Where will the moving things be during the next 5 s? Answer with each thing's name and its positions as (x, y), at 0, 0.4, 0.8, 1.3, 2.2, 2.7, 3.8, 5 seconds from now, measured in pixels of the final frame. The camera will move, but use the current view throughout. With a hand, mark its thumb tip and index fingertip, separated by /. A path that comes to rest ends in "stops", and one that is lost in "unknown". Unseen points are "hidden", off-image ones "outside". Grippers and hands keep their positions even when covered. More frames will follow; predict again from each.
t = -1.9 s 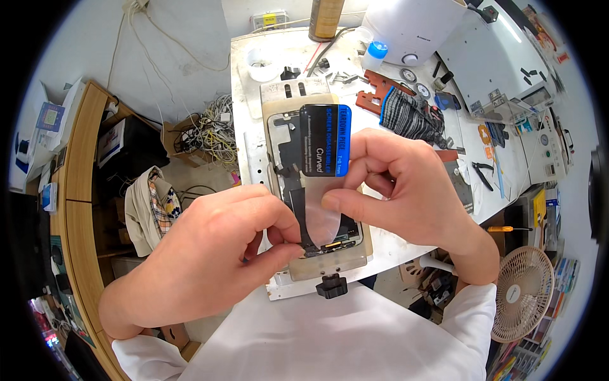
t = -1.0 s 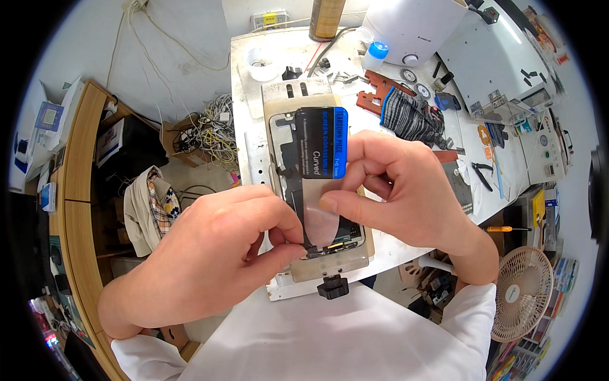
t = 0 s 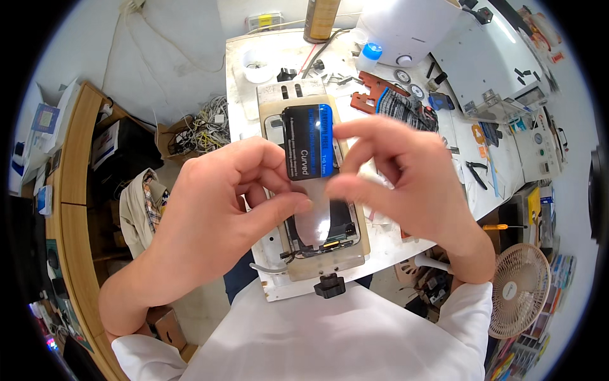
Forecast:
metal pry blade with black and blue handle: (311, 177) (311, 176) (307, 176) (309, 176) (307, 176) (307, 176) (305, 176) (294, 177)
translucent squeeze bottle with needle tip: hidden (371, 153) (398, 194) (380, 218) (380, 216) (386, 210) (426, 188) (368, 164)
right hand: (346, 174)/(348, 136) (369, 175)/(376, 131) (398, 192)/(392, 169) (376, 217)/(354, 216) (374, 219)/(351, 215) (380, 212)/(360, 204) (428, 189)/(414, 163) (365, 175)/(370, 149)

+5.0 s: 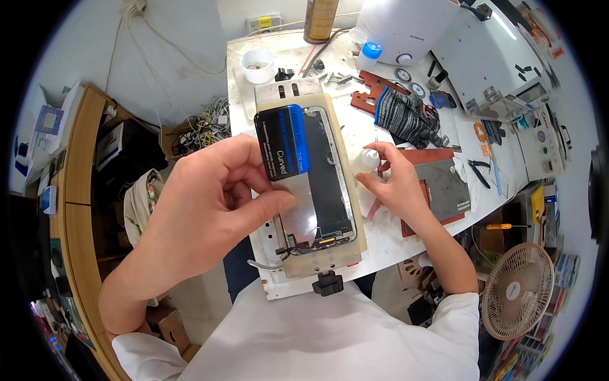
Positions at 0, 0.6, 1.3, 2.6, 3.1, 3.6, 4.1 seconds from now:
metal pry blade with black and blue handle: (289, 175) (294, 175) (292, 170) (311, 172) stops
left hand: (279, 203)/(274, 185) (282, 204)/(276, 184) (281, 202)/(276, 175) (291, 208)/(289, 177) stops
right hand: (365, 174)/(369, 148) (317, 191)/(305, 137) (312, 189)/(298, 143) (328, 191)/(322, 151) stops

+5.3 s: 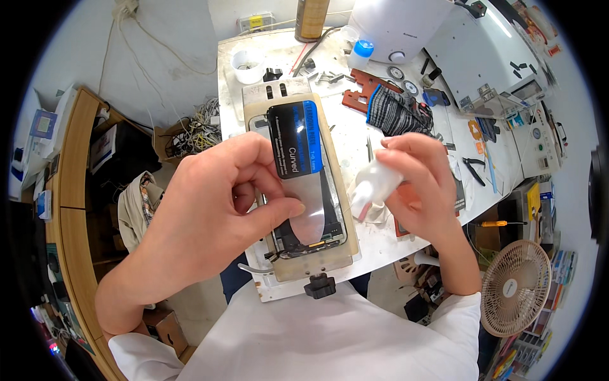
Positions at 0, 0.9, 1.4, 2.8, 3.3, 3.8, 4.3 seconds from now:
translucent squeeze bottle with needle tip: (381, 177) (379, 213) (397, 193) (360, 158) (382, 187) (374, 198) (372, 147)
right hand: (383, 182)/(379, 150) (390, 201)/(366, 207) (406, 183)/(393, 168) (357, 173)/(358, 143) (389, 181)/(362, 171) (370, 191)/(346, 195) (364, 164)/(371, 134)

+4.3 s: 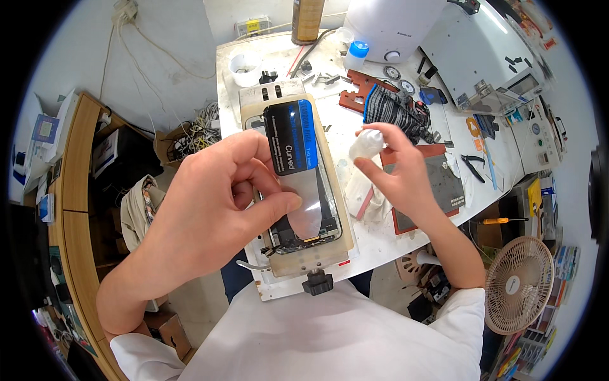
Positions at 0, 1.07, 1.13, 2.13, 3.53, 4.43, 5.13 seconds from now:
metal pry blade with black and blue handle: (296, 171) (294, 172) (295, 171) (299, 170) (294, 172) (308, 169) (304, 172)
left hand: (288, 203)/(274, 184) (286, 206)/(277, 184) (286, 206)/(277, 184) (289, 206)/(277, 183) (283, 208)/(277, 181) (266, 251)/(266, 231) (271, 259)/(270, 240)
right hand: (360, 163)/(366, 133) (315, 195)/(305, 159) (315, 194)/(305, 158) (321, 191)/(309, 156) (314, 194)/(307, 160) (318, 194)/(324, 163) (312, 196)/(322, 169)

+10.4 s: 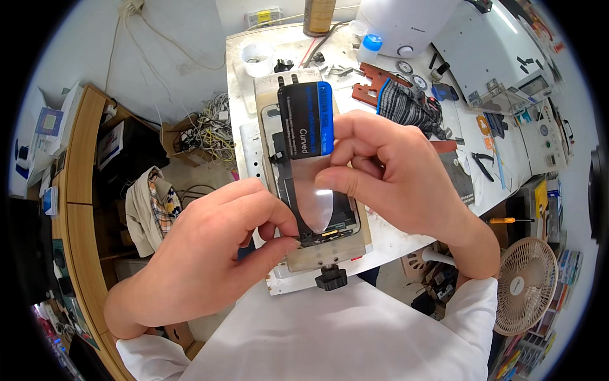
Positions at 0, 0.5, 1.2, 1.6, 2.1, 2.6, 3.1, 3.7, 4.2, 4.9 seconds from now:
metal pry blade with black and blue handle: (310, 157) (306, 162) (298, 164) (289, 169) (283, 172) stops
translucent squeeze bottle with needle tip: hidden hidden hidden hidden (368, 151) (360, 154) (365, 157) (408, 143) (391, 199) (392, 197)
left hand: (282, 250)/(284, 239) (283, 251)/(287, 235) (288, 239)/(288, 225) (279, 156)/(249, 90) (276, 161)/(265, 102) (266, 171)/(256, 112) (268, 176)/(256, 115) (268, 176)/(258, 113) (272, 178)/(258, 109) (272, 180)/(258, 107)
right hand: (326, 181)/(319, 144) (327, 184)/(320, 146) (323, 181)/(300, 140) (313, 184)/(291, 152) (391, 127)/(392, 110) (362, 175)/(367, 141) (357, 171)/(361, 139) (390, 159)/(401, 120) (390, 202)/(384, 186) (385, 207)/(374, 192)

